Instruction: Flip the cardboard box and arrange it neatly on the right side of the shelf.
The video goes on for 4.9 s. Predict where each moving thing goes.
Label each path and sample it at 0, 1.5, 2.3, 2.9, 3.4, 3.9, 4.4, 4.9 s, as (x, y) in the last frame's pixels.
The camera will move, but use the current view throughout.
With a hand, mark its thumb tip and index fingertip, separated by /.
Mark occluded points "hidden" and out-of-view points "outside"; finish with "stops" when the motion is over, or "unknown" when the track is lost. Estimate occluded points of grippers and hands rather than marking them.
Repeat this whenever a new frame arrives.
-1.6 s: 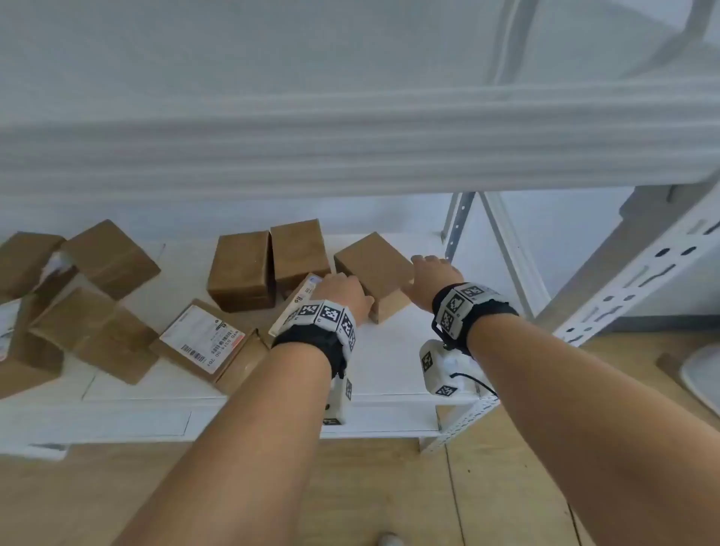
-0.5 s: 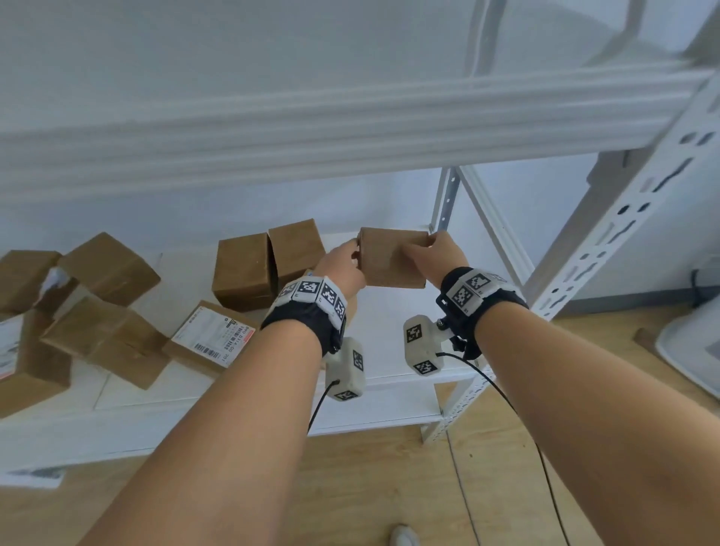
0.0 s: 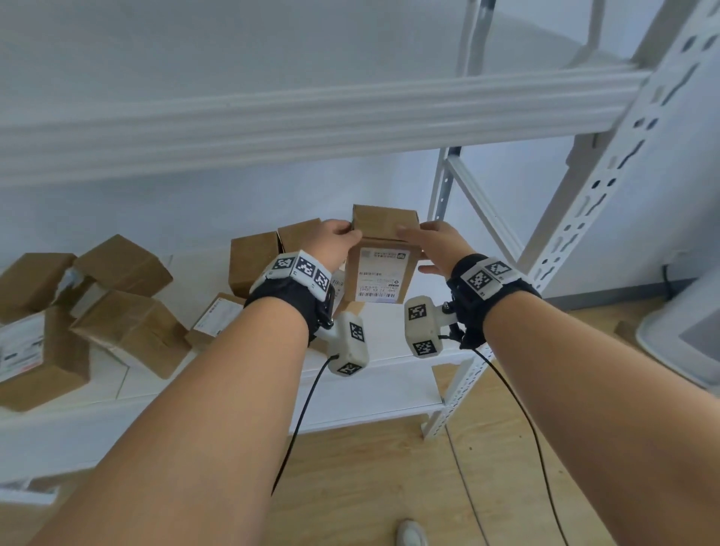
cardboard box with white label: (382, 254) (393, 296) (424, 293) (421, 283) (425, 277) stops
cardboard box with blue-marked label: (317, 294) (317, 294) (317, 294) (317, 294) (331, 304) (336, 314) (335, 291) (334, 297)
left hand: (362, 229)/(356, 227) (377, 285)/(386, 267) (409, 288)/(403, 288) (382, 265)/(382, 272) (301, 284)/(293, 282) (304, 305)/(306, 313) (301, 291)/(299, 292) (314, 302)/(302, 262)
right hand: (394, 230)/(412, 230) (412, 284)/(431, 270) (448, 296)/(453, 265) (454, 257)/(445, 241) (359, 276)/(359, 262) (354, 312)/(352, 314) (359, 294)/(364, 282) (354, 301)/(361, 292)

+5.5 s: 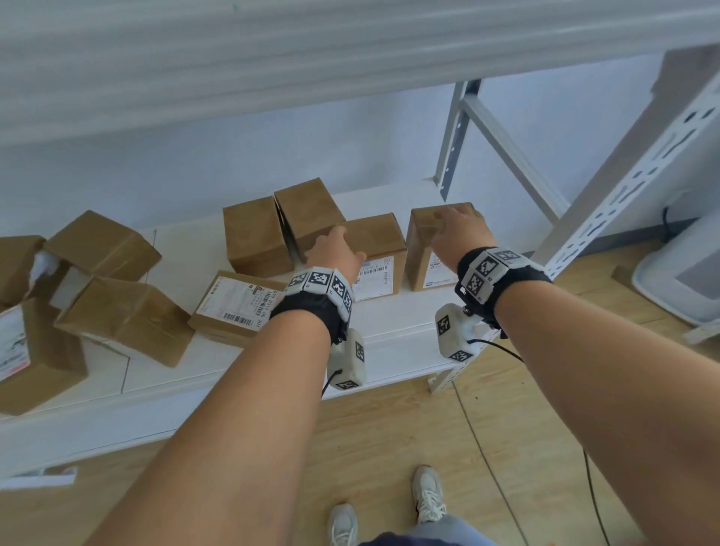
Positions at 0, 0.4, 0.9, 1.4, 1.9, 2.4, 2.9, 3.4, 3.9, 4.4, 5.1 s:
cardboard box with white label: (439, 244) (452, 239) stops
cardboard box with blue-marked label: (375, 254) (389, 252) stops
cardboard box with torn sticker marks: (309, 213) (309, 213) (309, 213) (309, 213) (306, 214) (308, 217) (308, 224) (302, 255) (315, 280) (314, 283) (318, 293)
left hand: (360, 249)/(341, 225) (379, 246)/(359, 221) (334, 246)/(327, 231) (282, 276)/(268, 257) (287, 262)/(281, 231) (264, 282)/(262, 236) (255, 263)/(246, 238) (233, 272)/(244, 255) (257, 314)/(264, 302) (279, 343)/(281, 324) (266, 320)/(288, 291)
right hand: (448, 232)/(438, 214) (450, 237)/(436, 223) (404, 217)/(394, 193) (326, 232)/(320, 211) (313, 229)/(314, 214) (299, 238)/(308, 220) (289, 248)/(301, 226) (279, 287)/(292, 258) (325, 329)/(310, 299) (353, 326)/(352, 301) (337, 306)/(345, 283)

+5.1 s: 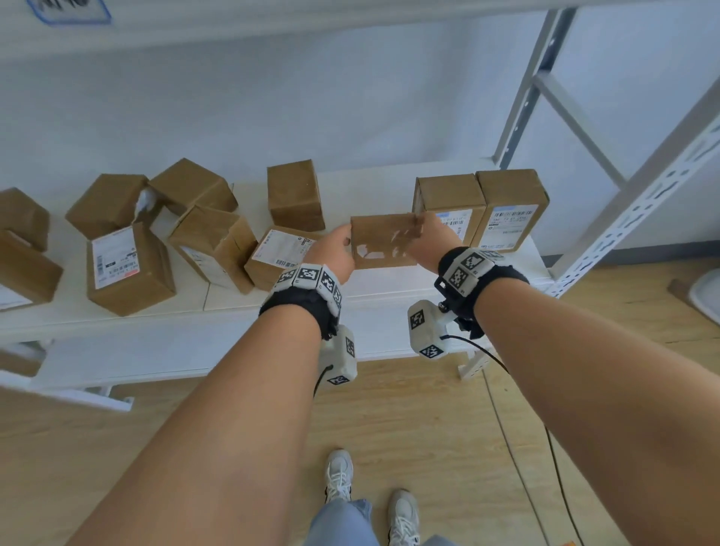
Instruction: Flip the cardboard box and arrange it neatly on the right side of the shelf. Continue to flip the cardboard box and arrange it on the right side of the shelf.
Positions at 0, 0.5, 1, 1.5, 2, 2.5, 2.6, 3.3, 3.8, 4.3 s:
cardboard box with torn sticker marks: (382, 240) (380, 245) (373, 241) (378, 219) (390, 214) stops
cardboard box with red-marked label: (281, 257) (281, 257) (281, 257) (281, 257) (281, 257) (281, 257) (281, 257) (296, 261) (300, 271) (304, 277)
left hand: (342, 248)/(360, 229) (350, 243)/(362, 222) (347, 237)/(337, 218) (358, 213)/(345, 195) (375, 206)/(367, 188) (370, 210)/(359, 193) (350, 219)/(342, 205) (262, 265)/(263, 256) (260, 261)/(264, 244) (270, 267)/(268, 276)
right hand: (404, 245)/(411, 228) (418, 230)/(411, 209) (409, 241)/(401, 228) (414, 209)/(398, 198) (444, 210)/(441, 192) (445, 208)/(444, 187) (436, 204)/(431, 180) (331, 244)/(335, 229) (325, 259)/(329, 243) (327, 259)/(335, 277)

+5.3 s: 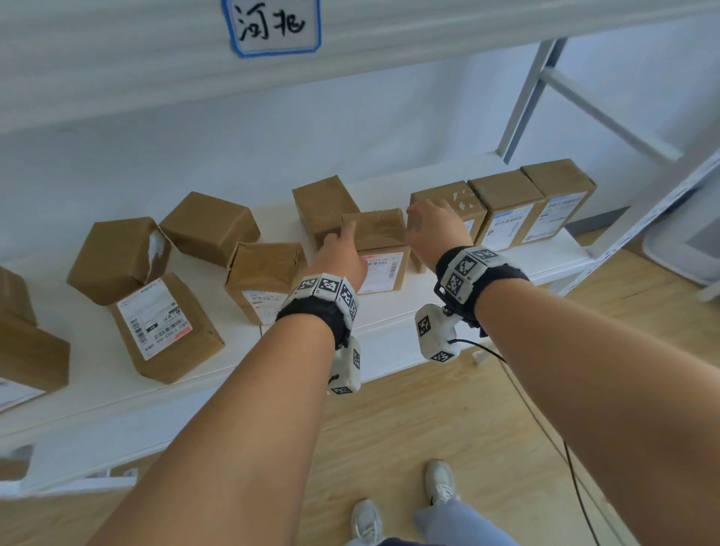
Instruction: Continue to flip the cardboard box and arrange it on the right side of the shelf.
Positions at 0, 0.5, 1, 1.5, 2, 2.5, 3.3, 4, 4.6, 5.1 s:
cardboard box with red-marked label: (377, 250) (392, 235) (394, 228) stops
cardboard box with white label: (324, 207) (324, 207) (324, 207) (324, 207) (324, 213) (325, 211) (300, 259) (298, 289) (324, 289) (309, 302)
crumpled taped cardboard box: (266, 280) (266, 280) (266, 280) (256, 275) (218, 259) (198, 259) (188, 260) (200, 267) stops
left hand: (360, 254)/(352, 222) (383, 237)/(373, 209) (357, 245)/(350, 213) (283, 273)/(267, 235) (243, 257)/(230, 219) (225, 261)/(209, 222) (225, 261)/(235, 233) (258, 306)/(266, 307) (292, 304)/(290, 306) (271, 288)/(265, 284)
right hand: (421, 226)/(409, 208) (446, 219)/(434, 206) (432, 197)/(419, 191) (359, 210)/(347, 202) (308, 224)/(326, 198) (301, 234)/(320, 197) (292, 284)/(308, 252) (320, 285)/(320, 284) (344, 276)/(354, 290) (332, 304)/(322, 273)

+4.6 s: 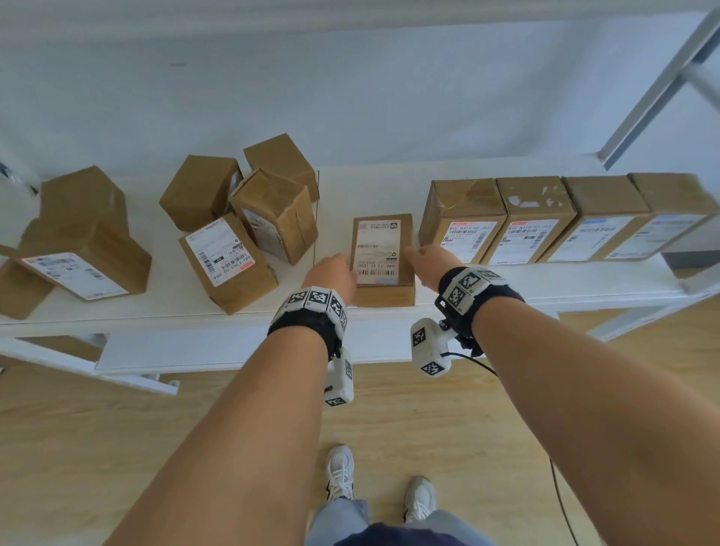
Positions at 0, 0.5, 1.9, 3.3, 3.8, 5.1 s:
cardboard box with white label: (382, 259) (365, 267) (367, 261) (400, 214) stops
crumpled taped cardboard box: (273, 215) (273, 215) (273, 215) (273, 215) (273, 215) (302, 218)
left hand: (350, 266)/(347, 267) (333, 246)/(328, 241) (339, 259)/(340, 250) (393, 204)/(376, 186) (332, 213)/(334, 199) (264, 204)/(266, 211)
right hand: (407, 249)/(412, 266) (388, 274)/(384, 243) (382, 255)/(388, 260) (464, 226)/(447, 191) (441, 212)/(429, 181) (321, 215)/(329, 206)

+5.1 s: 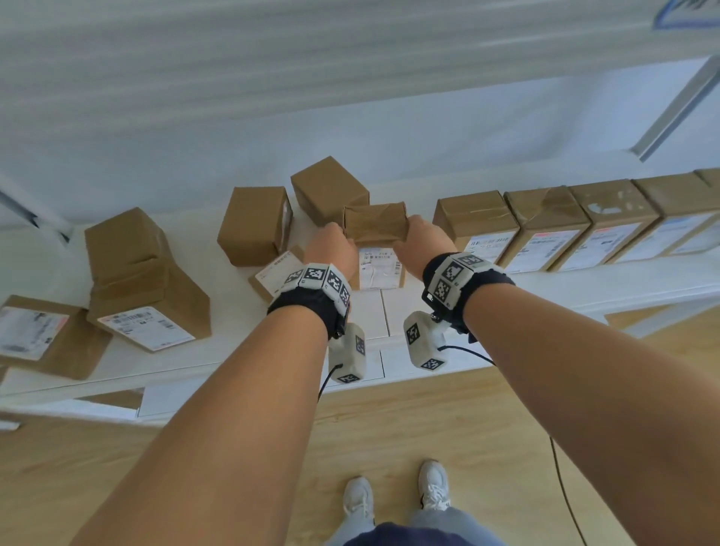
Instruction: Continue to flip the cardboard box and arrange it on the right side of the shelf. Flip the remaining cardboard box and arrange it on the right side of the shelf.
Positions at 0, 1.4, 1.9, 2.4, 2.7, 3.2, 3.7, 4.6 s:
crumpled taped cardboard box: (376, 244) (410, 244) stops
cardboard box with red-marked label: (279, 276) (279, 276) (310, 293) (319, 300) (313, 304) (317, 288) (328, 250) (337, 258)
left hand: (344, 235)/(341, 241) (358, 246)/(350, 228) (264, 285)/(262, 273) (252, 288)/(256, 290) (252, 285)/(253, 279) (270, 288)/(270, 301) (279, 253)/(280, 245) (298, 250)/(290, 236)
right hand: (404, 240)/(406, 230) (445, 221)/(430, 196) (342, 256)/(332, 234) (327, 290)/(348, 290) (316, 281)/(331, 266) (325, 271)/(335, 283) (345, 254)/(346, 239) (392, 245)/(392, 227)

